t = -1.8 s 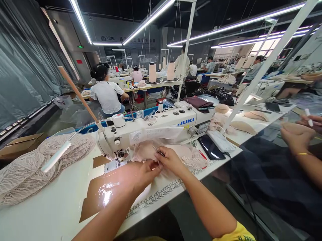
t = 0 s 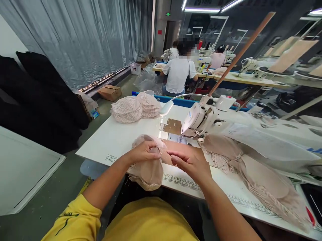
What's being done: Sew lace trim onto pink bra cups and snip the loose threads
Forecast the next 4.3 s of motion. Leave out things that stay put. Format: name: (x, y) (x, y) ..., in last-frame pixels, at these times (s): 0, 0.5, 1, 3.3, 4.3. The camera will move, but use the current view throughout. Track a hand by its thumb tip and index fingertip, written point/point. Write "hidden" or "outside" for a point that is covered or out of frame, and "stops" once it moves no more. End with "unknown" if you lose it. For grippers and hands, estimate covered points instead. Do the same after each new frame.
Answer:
pink bra cup with mesh edge: (147, 167) (147, 168) (151, 168) (142, 139) (142, 139)
black thread snips: (199, 158) (163, 152) (195, 162) (209, 164) (209, 164)
pink lace piece: hidden hidden hidden (188, 194) (192, 200)
left hand: (162, 157)/(163, 152) (163, 159)/(169, 154) (163, 161)/(167, 151) (189, 228)/(189, 196) (190, 210)/(200, 219)
right hand: (172, 157)/(166, 152) (163, 154)/(157, 157) (193, 162)/(190, 158) (189, 211)/(178, 201) (190, 188)/(187, 167)

